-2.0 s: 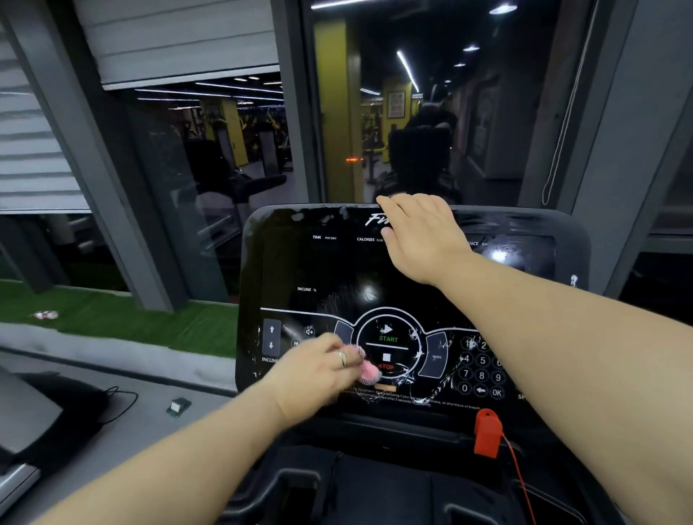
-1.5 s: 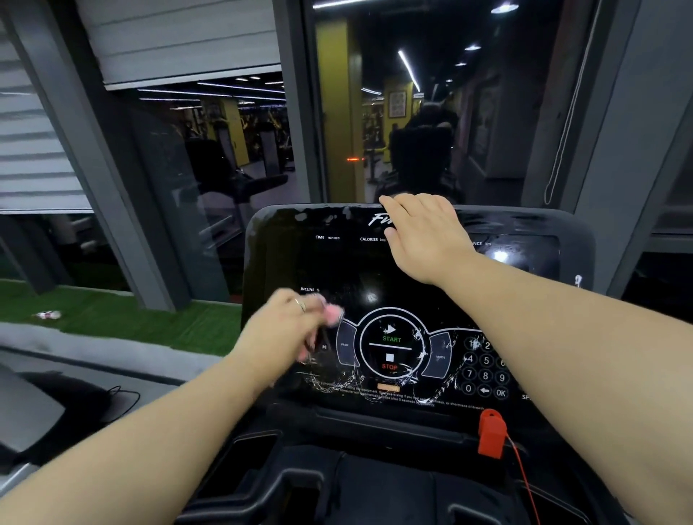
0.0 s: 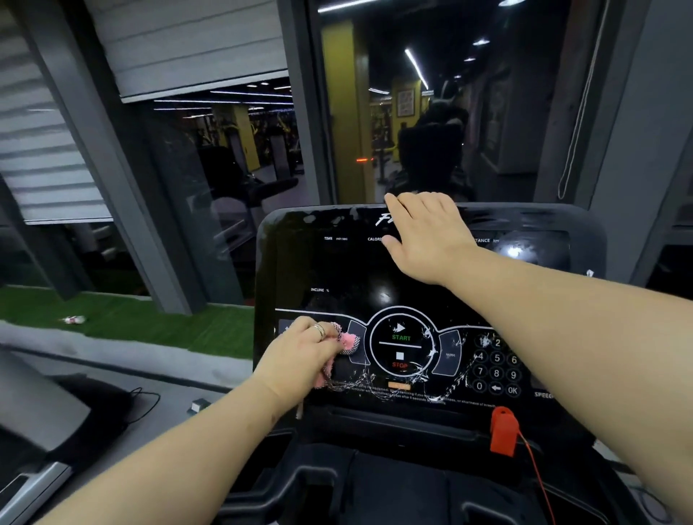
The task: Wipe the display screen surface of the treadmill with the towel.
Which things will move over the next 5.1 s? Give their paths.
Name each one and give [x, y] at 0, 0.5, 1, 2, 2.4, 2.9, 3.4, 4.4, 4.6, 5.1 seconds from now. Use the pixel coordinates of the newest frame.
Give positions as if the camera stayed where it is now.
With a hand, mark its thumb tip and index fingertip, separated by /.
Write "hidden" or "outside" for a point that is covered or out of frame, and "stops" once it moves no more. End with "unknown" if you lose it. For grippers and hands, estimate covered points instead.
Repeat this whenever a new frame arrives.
pink towel: [343, 343] [318, 332] [323, 330] [351, 363] [317, 296] [304, 295] [336, 324] [277, 259] [298, 280] [300, 285]
left hand: [320, 384]/[341, 355] [319, 351]/[322, 347] [325, 343]/[324, 348] [330, 374]/[344, 372] [287, 298]/[296, 283] [300, 293]/[286, 293] [321, 349]/[326, 339] [267, 275]/[274, 263] [292, 299]/[301, 292] [285, 302]/[292, 291]
right hand: [388, 236]/[395, 196] [349, 242]/[333, 218] stops

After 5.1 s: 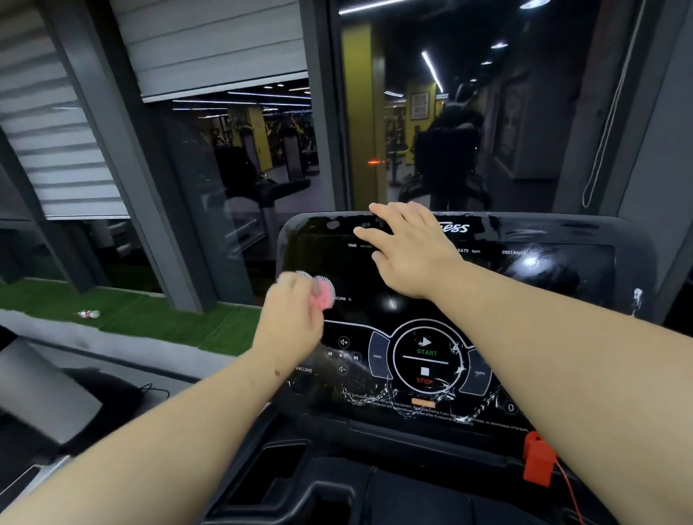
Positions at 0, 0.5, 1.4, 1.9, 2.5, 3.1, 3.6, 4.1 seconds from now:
pink towel: [322, 293] [350, 327] [362, 367] [372, 381] [340, 304] [394, 265] [395, 271] [386, 273]
left hand: [306, 310]/[314, 299] [330, 342]/[346, 336] [338, 374]/[355, 376] [350, 379]/[365, 384] [337, 301]/[349, 294] [329, 271]/[350, 245] [339, 243]/[358, 197] [338, 247]/[356, 203]
right hand: [378, 250]/[362, 227] [376, 251]/[360, 227] [377, 252]/[361, 227] [378, 251]/[361, 226] [357, 339]/[345, 298] [415, 270]/[408, 256] [397, 276]/[396, 279] [396, 304]/[375, 292]

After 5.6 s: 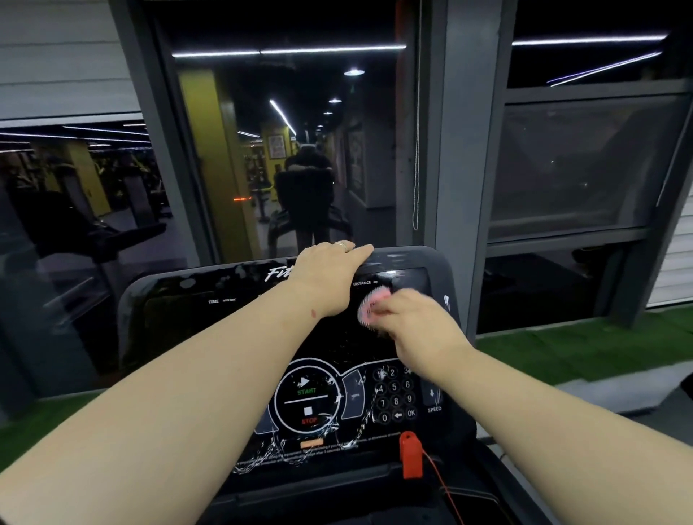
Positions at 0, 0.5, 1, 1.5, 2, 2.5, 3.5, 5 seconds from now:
pink towel: [374, 306] [404, 320] [419, 283] [424, 296] [434, 320] [434, 349] [441, 342] [425, 290]
right hand: [401, 335]/[371, 324] [433, 343]/[407, 336] [436, 294]/[411, 285] [448, 321]/[428, 308] [472, 339]/[451, 342] [471, 360]/[449, 367] [475, 355]/[453, 359] [454, 294]/[417, 276]

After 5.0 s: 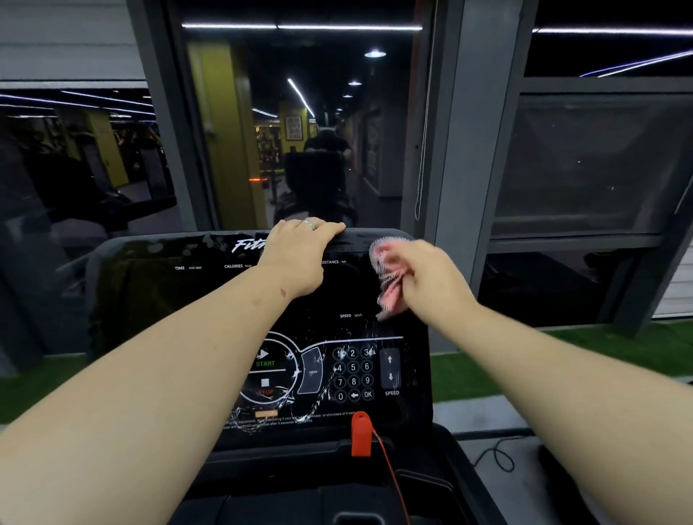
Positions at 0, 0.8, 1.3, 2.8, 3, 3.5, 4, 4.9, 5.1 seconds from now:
pink towel: [389, 273] [355, 254] [399, 270] [359, 339] [354, 338] [308, 347] [302, 313] [364, 354] [302, 375]
left hand: [317, 265]/[340, 221] [317, 263]/[336, 223] [319, 262]/[338, 217] [297, 259]/[294, 212] [295, 262]/[295, 214] [269, 254]/[283, 214] stops
right hand: [417, 278]/[382, 258] [373, 250]/[350, 228] [398, 260]/[402, 238] [383, 348]/[359, 331] [363, 357]/[361, 344] [313, 359]/[308, 355] [327, 314]/[312, 306] [387, 366]/[376, 348] [335, 377]/[315, 360]

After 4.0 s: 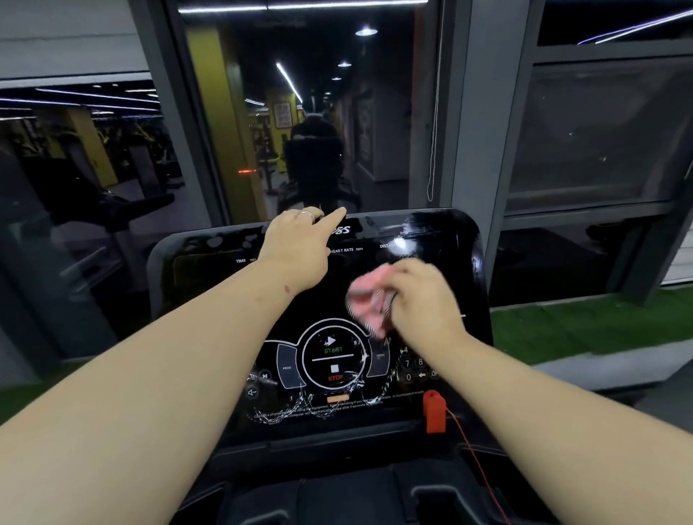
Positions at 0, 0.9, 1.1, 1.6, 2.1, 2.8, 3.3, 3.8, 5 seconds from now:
pink towel: [369, 298] [430, 335] [372, 358] [385, 355] [434, 350] [361, 372] [339, 368] [333, 356] [317, 354]
left hand: [326, 242]/[337, 202] [327, 242]/[337, 201] [327, 242]/[336, 201] [328, 244]/[337, 202] [326, 241]/[338, 200] [325, 243]/[337, 203] [326, 243]/[337, 201] [321, 246]/[322, 202] [265, 253]/[252, 217]
right hand: [396, 297]/[377, 291] [456, 344]/[442, 327] [406, 358]/[383, 344] [418, 357]/[396, 338] [463, 364]/[444, 340] [393, 374]/[374, 351] [370, 364]/[351, 345] [366, 362]/[346, 340] [343, 364]/[323, 349]

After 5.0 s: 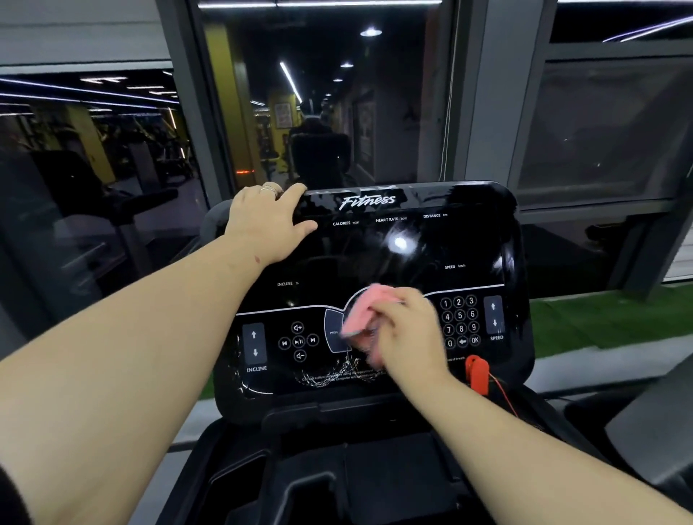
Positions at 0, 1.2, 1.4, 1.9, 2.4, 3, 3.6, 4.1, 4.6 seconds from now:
pink towel: [366, 317] [389, 316] [364, 313] [329, 332] [342, 321] [379, 264] [307, 332] [265, 318] [237, 324]
left hand: [314, 220]/[299, 187] [315, 218]/[299, 186] [315, 218]/[299, 185] [315, 217]/[299, 186] [315, 219]/[301, 187] [315, 219]/[301, 187] [280, 232]/[270, 183] [276, 244]/[268, 185] [269, 250]/[268, 185]
right hand: [392, 326]/[371, 313] [415, 305]/[396, 305] [371, 325]/[378, 314] [350, 345]/[328, 338] [361, 335]/[345, 328] [396, 287]/[371, 273] [321, 338]/[302, 336] [288, 324]/[269, 327] [265, 330]/[241, 318]

